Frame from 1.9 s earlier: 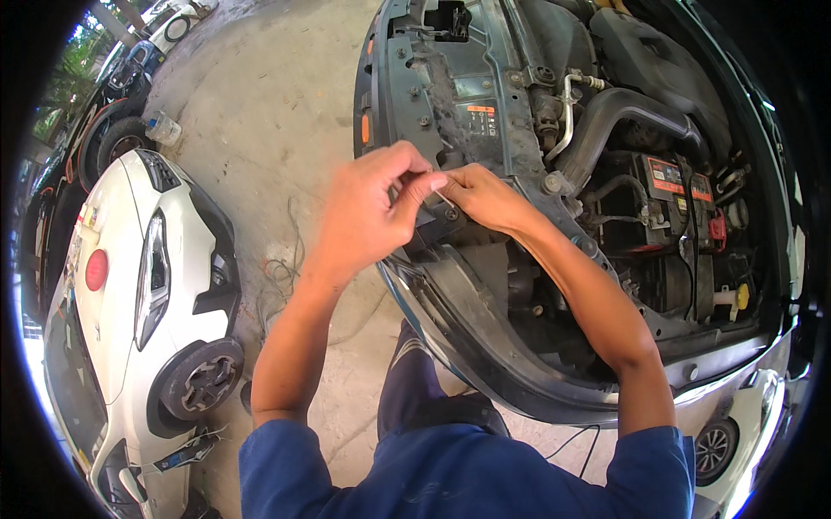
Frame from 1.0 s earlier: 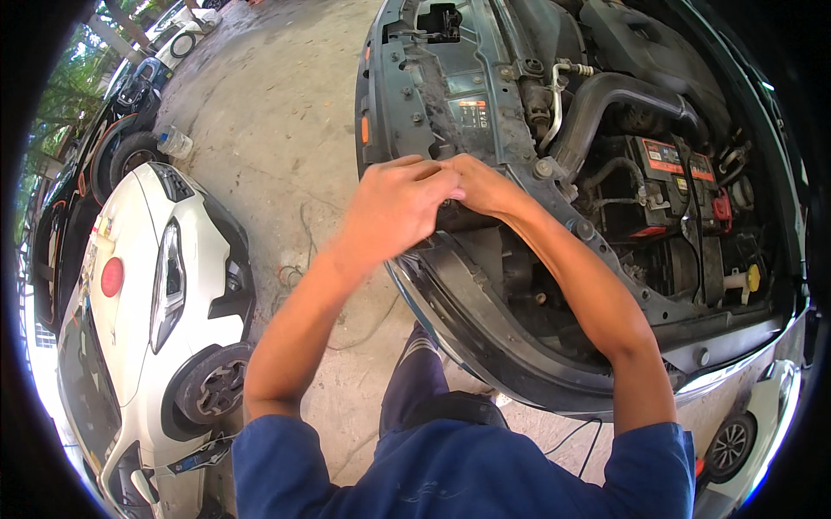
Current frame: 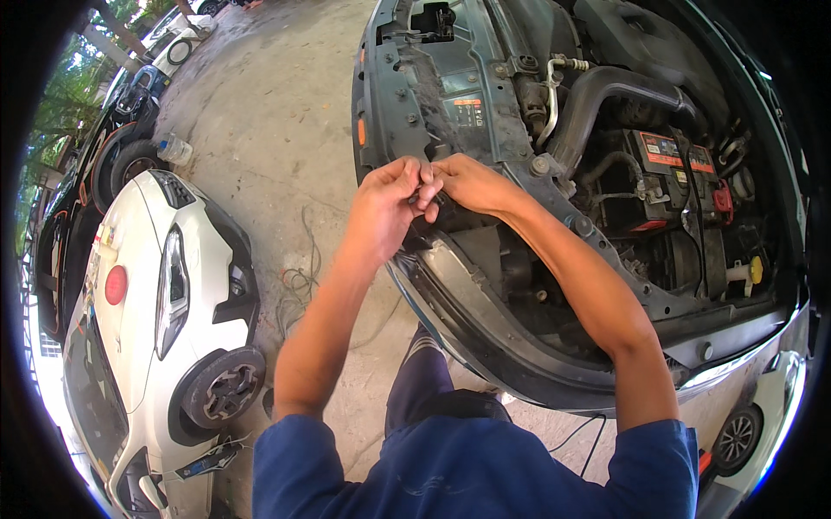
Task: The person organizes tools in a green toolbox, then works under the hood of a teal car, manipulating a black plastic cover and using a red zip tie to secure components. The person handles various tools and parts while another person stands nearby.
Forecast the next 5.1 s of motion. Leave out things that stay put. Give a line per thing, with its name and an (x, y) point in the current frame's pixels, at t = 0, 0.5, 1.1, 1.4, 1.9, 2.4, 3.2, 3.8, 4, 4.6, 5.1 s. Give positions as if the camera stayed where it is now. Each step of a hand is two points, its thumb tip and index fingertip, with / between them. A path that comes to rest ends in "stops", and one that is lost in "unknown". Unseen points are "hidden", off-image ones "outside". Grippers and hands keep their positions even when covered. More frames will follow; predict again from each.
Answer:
left hand: (419, 162)/(427, 184) (441, 167)/(417, 185) (432, 173)/(409, 190) (423, 190)/(419, 186) (423, 184)/(437, 169) (434, 182)/(425, 180) (415, 150)/(430, 172) (423, 171)/(406, 183) (425, 185)/(428, 185) (439, 192)/(441, 175) (434, 178)/(430, 170)

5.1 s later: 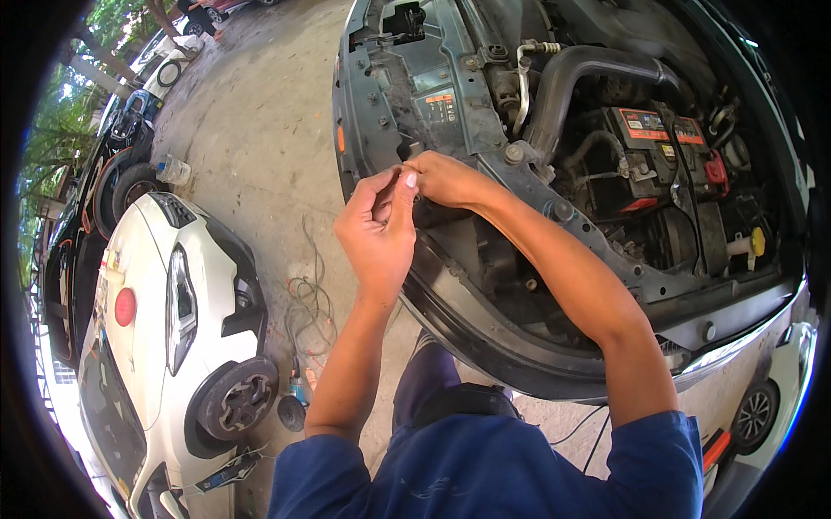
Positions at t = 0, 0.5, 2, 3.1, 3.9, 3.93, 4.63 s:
small silver hex key: (397, 188) (397, 178) hidden (401, 182) (387, 160) (387, 159) (372, 136)
left hand: (404, 177)/(401, 170) (377, 161)/(395, 165) (394, 165)/(390, 181) (400, 172)/(398, 173) (386, 190)/(395, 189) (385, 192)/(395, 191) (341, 126)/(341, 126)

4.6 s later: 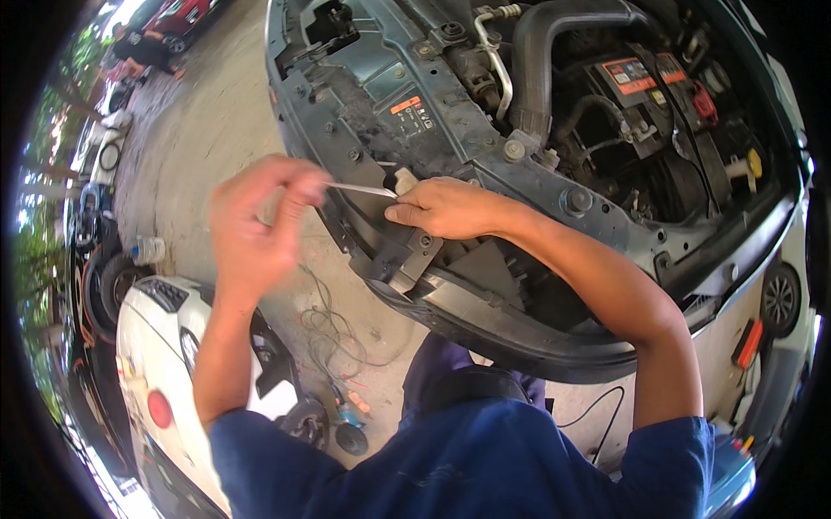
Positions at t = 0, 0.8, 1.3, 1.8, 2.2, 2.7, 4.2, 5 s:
small silver hex key: (353, 188) (400, 289) (372, 226) (372, 151) (382, 144) hidden hidden (371, 142)
left hand: (312, 190)/(311, 189) (390, 267)/(396, 269) (359, 209)/(372, 208) (355, 140)/(358, 135) (373, 129)/(373, 126) (364, 147)/(368, 127) (376, 144)/(375, 130) (377, 112)/(388, 131)
right hand: (391, 215)/(412, 223) (444, 241)/(470, 226) (446, 275)/(488, 245) (381, 164)/(393, 153) (382, 155)/(397, 147) (378, 152)/(393, 144) (387, 148)/(399, 147) (378, 152)/(385, 146)

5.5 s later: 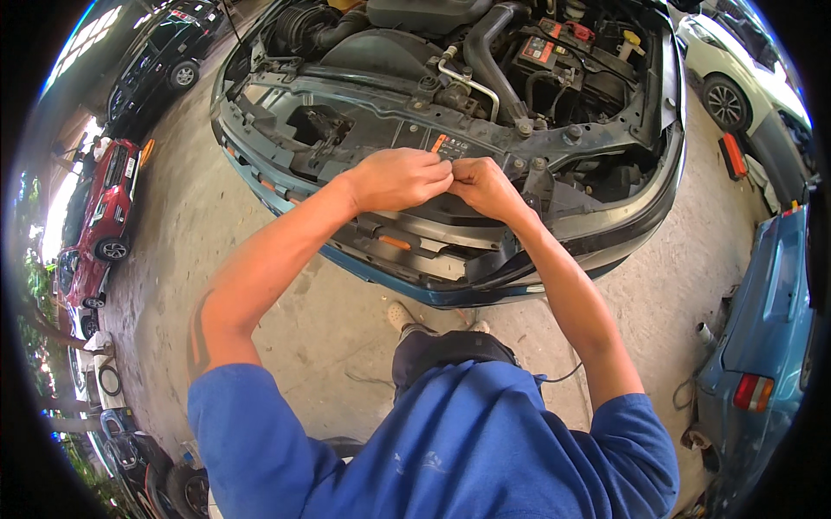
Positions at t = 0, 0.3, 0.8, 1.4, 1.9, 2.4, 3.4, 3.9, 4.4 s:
left hand: (426, 190)/(448, 183) (448, 167)/(440, 156) (426, 162)/(432, 158) (438, 150)/(423, 172) (424, 185)/(441, 178) (438, 163)/(431, 159) (439, 150)/(437, 165) (433, 169)/(449, 155) (426, 166)/(433, 164)

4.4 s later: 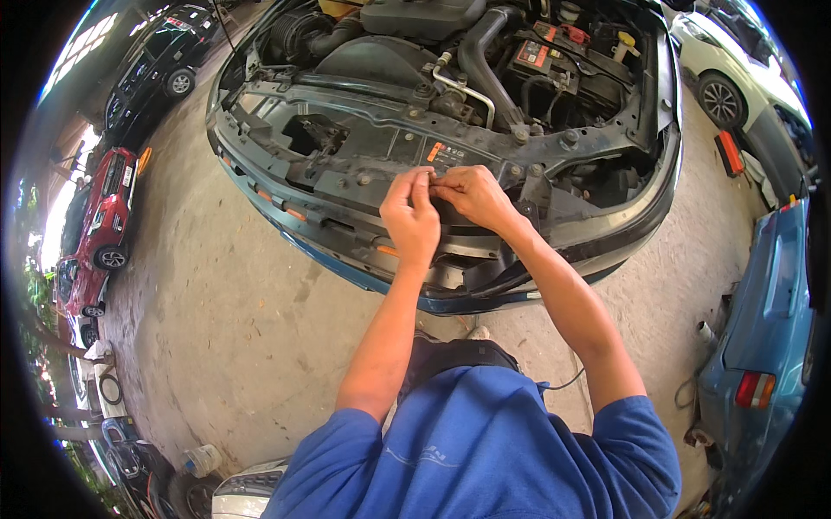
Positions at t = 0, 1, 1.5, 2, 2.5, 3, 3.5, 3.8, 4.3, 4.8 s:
left hand: (423, 175)/(429, 173) (430, 182)/(438, 165) (436, 176)/(429, 176) (415, 164)/(427, 166) (437, 162)/(440, 175) (446, 166)/(439, 170) (437, 183)/(434, 173) (430, 186)/(432, 183) (407, 159)/(405, 153) (343, 160)/(343, 158)
right hand: (434, 190)/(440, 189) (433, 192)/(437, 190) (442, 190)/(445, 190) (443, 193)/(448, 190) (447, 191)/(449, 187) (455, 186)/(454, 184) (448, 189)/(448, 188) (439, 192)/(440, 188) (415, 179)/(417, 176) (350, 177)/(355, 173)

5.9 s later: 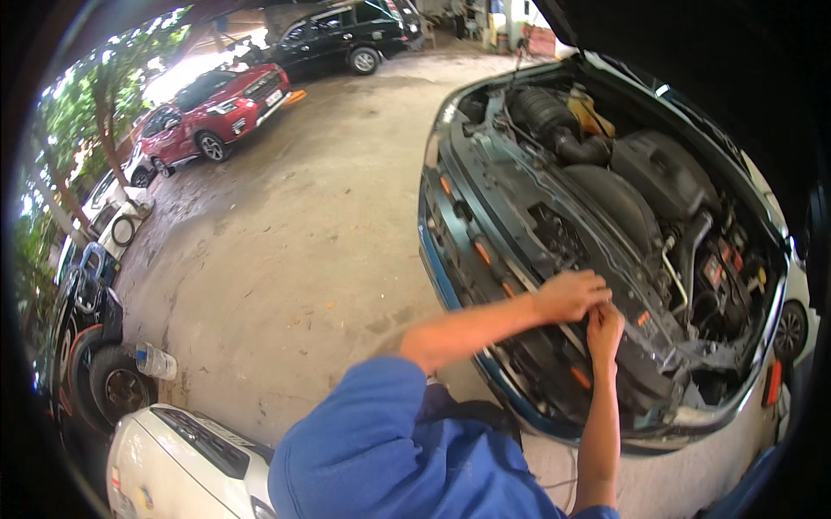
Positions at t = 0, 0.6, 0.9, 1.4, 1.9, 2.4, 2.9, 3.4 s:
left hand: (590, 306)/(604, 297) (602, 301)/(602, 293) (602, 292)/(603, 296) (605, 288)/(594, 284) (586, 306)/(602, 299) (607, 298)/(601, 289) (604, 302)/(605, 290) (598, 292)/(606, 284)

